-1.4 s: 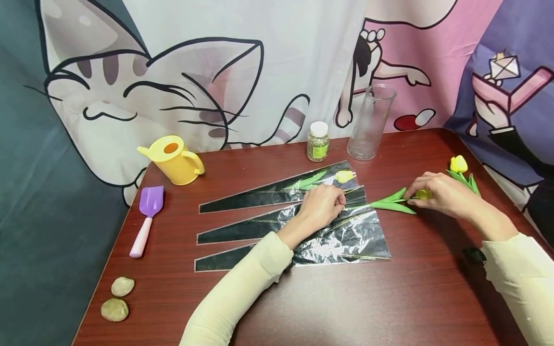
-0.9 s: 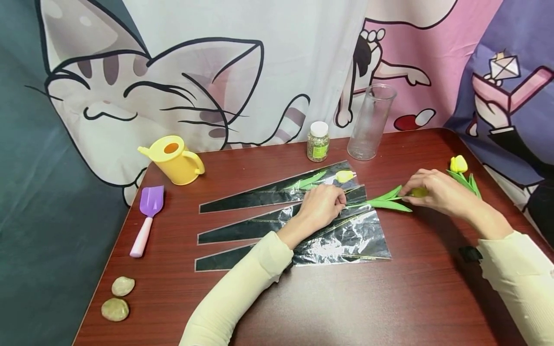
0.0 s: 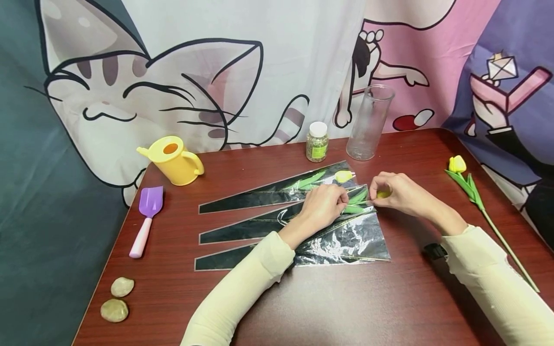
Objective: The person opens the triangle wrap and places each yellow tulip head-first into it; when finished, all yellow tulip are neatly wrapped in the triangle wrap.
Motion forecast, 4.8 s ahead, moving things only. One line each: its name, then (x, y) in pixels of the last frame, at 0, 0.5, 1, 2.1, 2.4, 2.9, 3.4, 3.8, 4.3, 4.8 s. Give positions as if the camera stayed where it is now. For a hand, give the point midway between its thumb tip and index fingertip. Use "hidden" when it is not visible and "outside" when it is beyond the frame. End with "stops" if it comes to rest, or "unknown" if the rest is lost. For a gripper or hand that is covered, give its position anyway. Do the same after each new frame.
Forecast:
yellow tulip: (350, 206) (349, 205) (347, 208) (346, 209) (333, 213) (331, 215) (330, 216) stops
left hand: (346, 204) (346, 205) (345, 205) (347, 203) (351, 204) (351, 205) (353, 208) (351, 201) (355, 210) (371, 238)
right hand: (373, 202) (372, 202) (392, 199) (384, 201) (375, 205) (373, 207) (375, 208) (384, 202) (397, 200) (429, 188)

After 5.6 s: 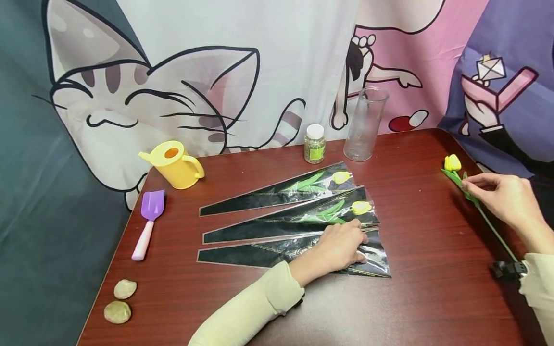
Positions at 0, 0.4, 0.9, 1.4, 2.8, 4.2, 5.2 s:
yellow tulip: (475, 202) (476, 203) (457, 207) (449, 205) (440, 214) (432, 219) (376, 232)
black and clear triangle wrap: (300, 251) (300, 248) (300, 253) (299, 256) (296, 246) (285, 249) (290, 251)
left hand: (368, 256) (367, 253) (364, 245) (362, 245) (358, 253) (347, 237) (357, 239)
right hand: (469, 184) (481, 191) (457, 195) (452, 185) (445, 218) (439, 222) (380, 237)

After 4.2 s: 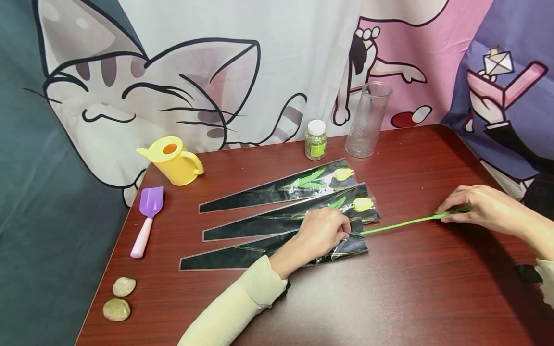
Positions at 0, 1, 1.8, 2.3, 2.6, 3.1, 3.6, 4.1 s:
yellow tulip: (435, 217) (379, 231) (375, 232) (377, 231) (378, 231) (378, 231) (379, 231) (370, 235)
left hand: (349, 236) (359, 237) (356, 237) (354, 237) (355, 237) (356, 237) (357, 237) (363, 234)
right hand: (443, 221) (383, 235) (383, 233) (418, 226) (414, 228) (407, 230) (407, 229) (395, 234)

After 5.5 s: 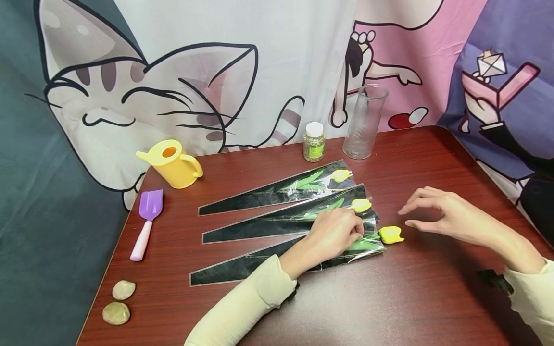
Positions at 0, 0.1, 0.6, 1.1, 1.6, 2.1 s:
yellow tulip: (351, 248) (351, 248) (351, 249) (350, 249) (343, 252) (337, 254)
right hand: (407, 223) (409, 223) (398, 236) (396, 238) (388, 240) (383, 242)

